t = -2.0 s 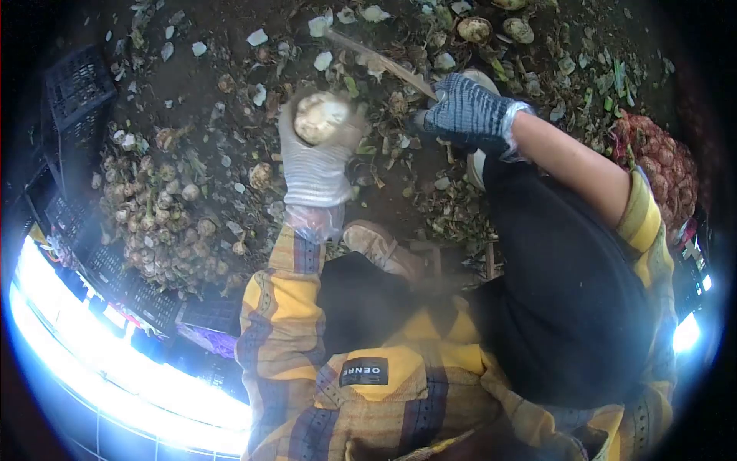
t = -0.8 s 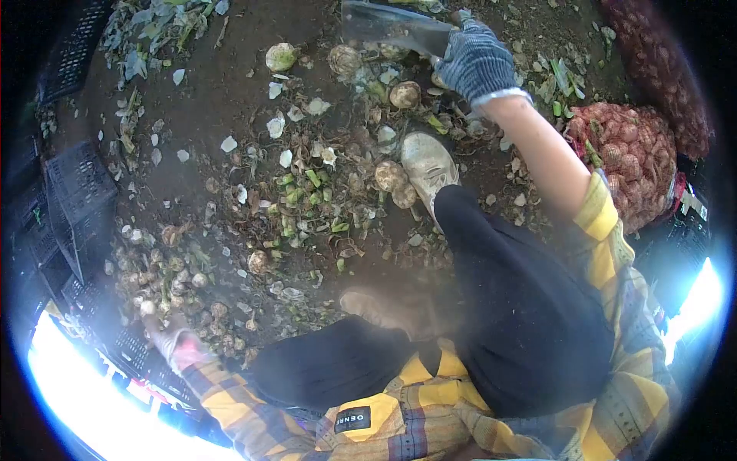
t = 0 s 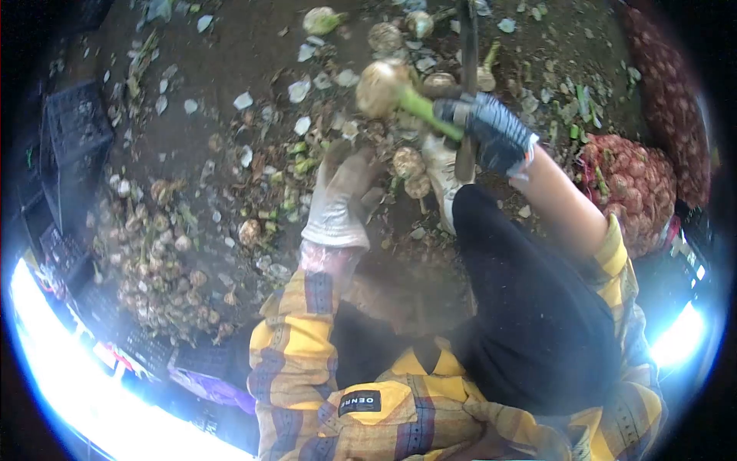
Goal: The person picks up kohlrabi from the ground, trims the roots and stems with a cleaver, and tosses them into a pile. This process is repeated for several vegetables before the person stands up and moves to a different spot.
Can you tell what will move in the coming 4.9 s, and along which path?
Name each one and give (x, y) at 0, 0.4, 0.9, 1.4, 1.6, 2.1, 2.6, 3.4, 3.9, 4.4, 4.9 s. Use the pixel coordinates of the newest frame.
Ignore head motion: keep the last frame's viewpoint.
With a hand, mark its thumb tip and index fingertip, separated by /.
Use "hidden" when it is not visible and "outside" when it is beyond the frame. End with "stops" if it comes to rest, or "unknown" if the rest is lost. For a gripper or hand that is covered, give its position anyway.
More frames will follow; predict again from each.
steel cleaver: (468, 63) (374, 125) (345, 214) (362, 202) (363, 203) (358, 211) (380, 103) (399, 35) (409, 2) (390, 6) (333, 117)
large kohlrabi with green stem: (382, 89) (337, 167) (348, 176) (353, 177) (352, 176) (349, 185) (316, 178) (307, 125) (125, 293) hidden hidden
kohlrabi bulb: (419, 23) (419, 23) (419, 23) (419, 23) (419, 23) (419, 23) (419, 23) (419, 23) (400, 25) (381, 29) (295, 193)
left hand: (353, 156)/(350, 143) (350, 176)/(324, 147) (371, 215)/(330, 167) (388, 208)/(338, 159) (383, 213)/(339, 157) (378, 218)/(342, 163) (340, 182)/(303, 149) (284, 116)/(299, 95) (116, 284)/(119, 277) (314, 145)/(289, 138) (347, 188)/(318, 161)
right hand: (444, 109)/(426, 101) (400, 176)/(414, 161) (407, 216)/(414, 192) (423, 204)/(428, 183) (420, 203)/(424, 180) (414, 213)/(421, 192) (416, 158)/(433, 153) (369, 188)/(373, 206) (448, 35)/(450, 32) (403, 62)/(417, 59) (371, 174)/(384, 156)

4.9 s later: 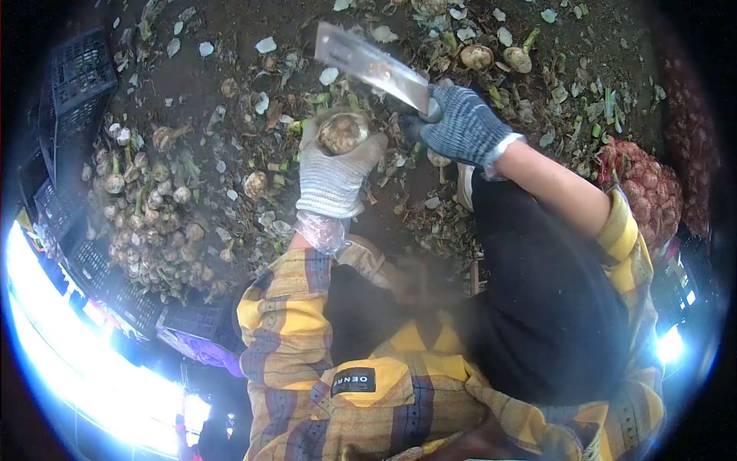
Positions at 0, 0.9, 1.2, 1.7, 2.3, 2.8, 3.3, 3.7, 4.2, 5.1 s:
steel cleaver: (373, 67) (366, 168) (402, 65) (396, 87) outside outside (359, 67) (342, 180) (346, 176) (375, 84)
kohlrabi bulb: (342, 131) (364, 157) (321, 140) (313, 61) (113, 242) hidden hidden hidden hidden hidden
pale green kohlrabi: outside outside outside outside outside (343, 15) (324, 133) (340, 138) (343, 140) (254, 100)
left hand: (384, 141)/(353, 109) (382, 161)/(357, 130) (347, 129)/(317, 108) (292, 56)/(306, 62) (99, 225)/(108, 219) (313, 93)/(317, 93) (361, 137)/(312, 109) (360, 150)/(329, 117) (372, 156)/(334, 121) (245, 79)/(262, 79)
right hand: (408, 131)/(421, 115) (431, 174)/(443, 152) (423, 135)/(436, 135) (414, 164)/(421, 191) outside (389, 19)/(382, 18) (393, 129)/(408, 117) (409, 188)/(419, 160) (413, 182)/(425, 158) (395, 157)/(402, 183)

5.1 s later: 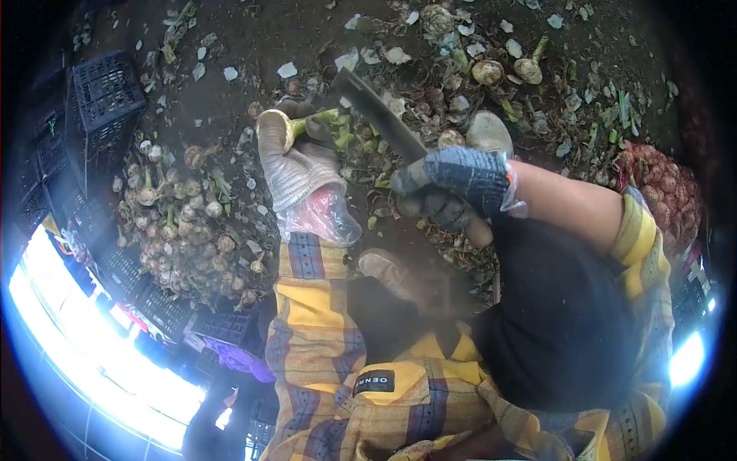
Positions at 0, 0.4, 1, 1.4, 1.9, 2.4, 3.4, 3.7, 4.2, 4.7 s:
steel cleaver: (382, 115) (416, 17) outside outside (403, 81) (369, 196) (406, 97) (397, 120) (405, 31) outside
pale green kohlrabi: (278, 129) (336, 109) hidden hidden hidden hidden hidden hidden hidden hidden
kohlrabi with dry stem: hidden hidden hidden outside (349, 140) (358, 166) (330, 165) (286, 124) (351, 103) (201, 219)
left hand: (267, 113)/(283, 112) (335, 99)/(345, 88) (152, 243)/(156, 239) (345, 110)/(323, 107) (386, 144)/(351, 118) (380, 186)/(358, 153) (367, 165)/(332, 140) (289, 109)/(292, 111) (354, 93)/(351, 92) (194, 207)/(200, 209)
right hand: (403, 182)/(411, 205) (405, 181)/(401, 194) outside outside (397, 140)/(396, 152) (437, 206)/(442, 177) (435, 162)/(454, 165) (418, 187)/(425, 212) (427, 153)/(423, 162) (443, 21)/(451, 23)

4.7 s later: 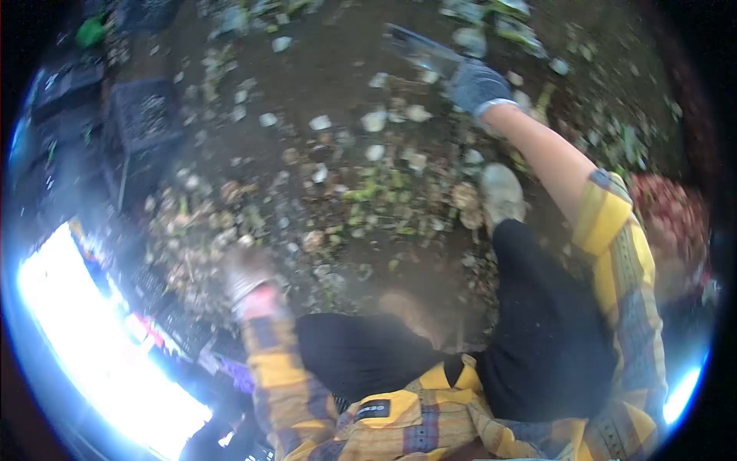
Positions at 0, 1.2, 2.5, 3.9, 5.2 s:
steel cleaver: (424, 51) (519, 70) (404, 164) (419, 222) (432, 160)
kohlrabi bulb: (496, 126) (496, 126) (409, 199) (399, 202) (361, 157)
left hand: (237, 240)/(243, 242) (236, 204)/(249, 196) (420, 215)/(402, 187) (428, 227)/(399, 199) (348, 173)/(345, 168)
right hand: (455, 82)/(463, 82) (514, 120)/(533, 110) (440, 223)/(447, 198) (462, 229)/(475, 211) (445, 195)/(439, 214)

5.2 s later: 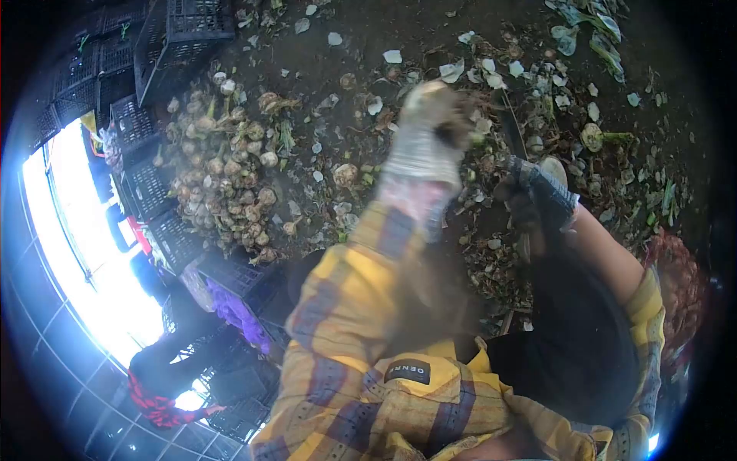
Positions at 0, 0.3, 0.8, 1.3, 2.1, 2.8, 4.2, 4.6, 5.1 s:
steel cleaver: (512, 127) (572, 101) (610, 112) (516, 132) (507, 121) (460, 198) (536, 241) (557, 116) (560, 133)
kohlrabi with long stem: (592, 137) (592, 137) (595, 134) (472, 152) (475, 163) (465, 165) (469, 103) (168, 174) hidden
left hand: (441, 102)/(433, 98) (201, 139)/(204, 129) (473, 147)/(458, 144) (506, 177)/(490, 141) (506, 188)/(487, 142) (487, 181)/(469, 144) (490, 94)/(487, 94) (196, 152)/(195, 149) (533, 203)/(514, 166)
right hand: (516, 166)/(501, 183) (573, 149)/(587, 152) (616, 151)/(625, 151) (508, 192)/(500, 198) (515, 180)/(531, 174) (510, 219)/(526, 203) (511, 176)/(501, 193) (550, 161)/(560, 170) (553, 181)/(568, 181)

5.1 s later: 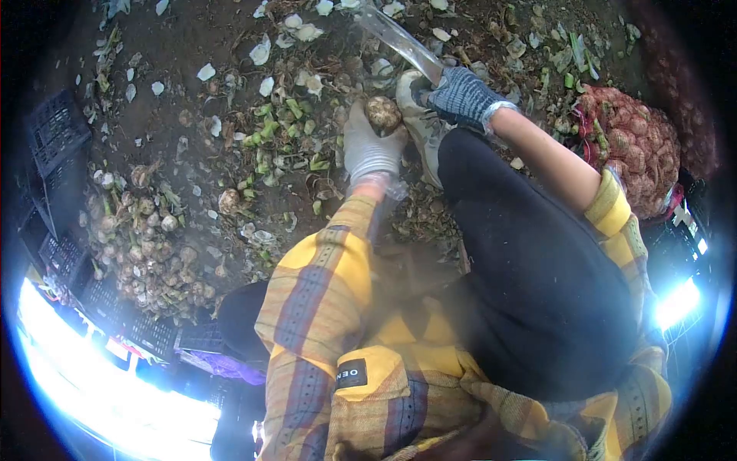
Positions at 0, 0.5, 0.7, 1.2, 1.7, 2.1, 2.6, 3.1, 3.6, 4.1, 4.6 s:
steel cleaver: (398, 41) (391, 42) (332, 114) (322, 177) (323, 165) (374, 61) (319, 78) (389, 27) (424, 45) (416, 47) (378, 66)
brownish kohlrabi bulb: (381, 113) (365, 118) (307, 140) (313, 140) (310, 141) (277, 138) (212, 89) (192, 146) hidden hidden hidden
small kohlrabi bulb: (394, 135) (394, 135) (394, 135) (394, 135) (394, 135) (394, 135) (394, 135) (394, 135) (394, 135) (375, 126) (347, 117)
left hand: (404, 131)/(363, 105) (392, 131)/(342, 106) (351, 153)/(312, 112) (335, 151)/(302, 117) (343, 157)/(306, 121) (325, 146)/(270, 111) (227, 69)/(223, 69) (169, 149)/(177, 138) (327, 165)/(308, 141) (394, 138)/(375, 111) (368, 127)/(340, 103)
right hand: (414, 96)/(438, 86) (406, 98)/(429, 88) (385, 146)/(404, 122) (386, 180)/(398, 152) (388, 167)/(397, 138) (395, 113)/(418, 112) (350, 142)/(348, 165) (385, 74)/(381, 95) (405, 79)/(415, 97) (406, 100)/(423, 105) (391, 138)/(375, 136)

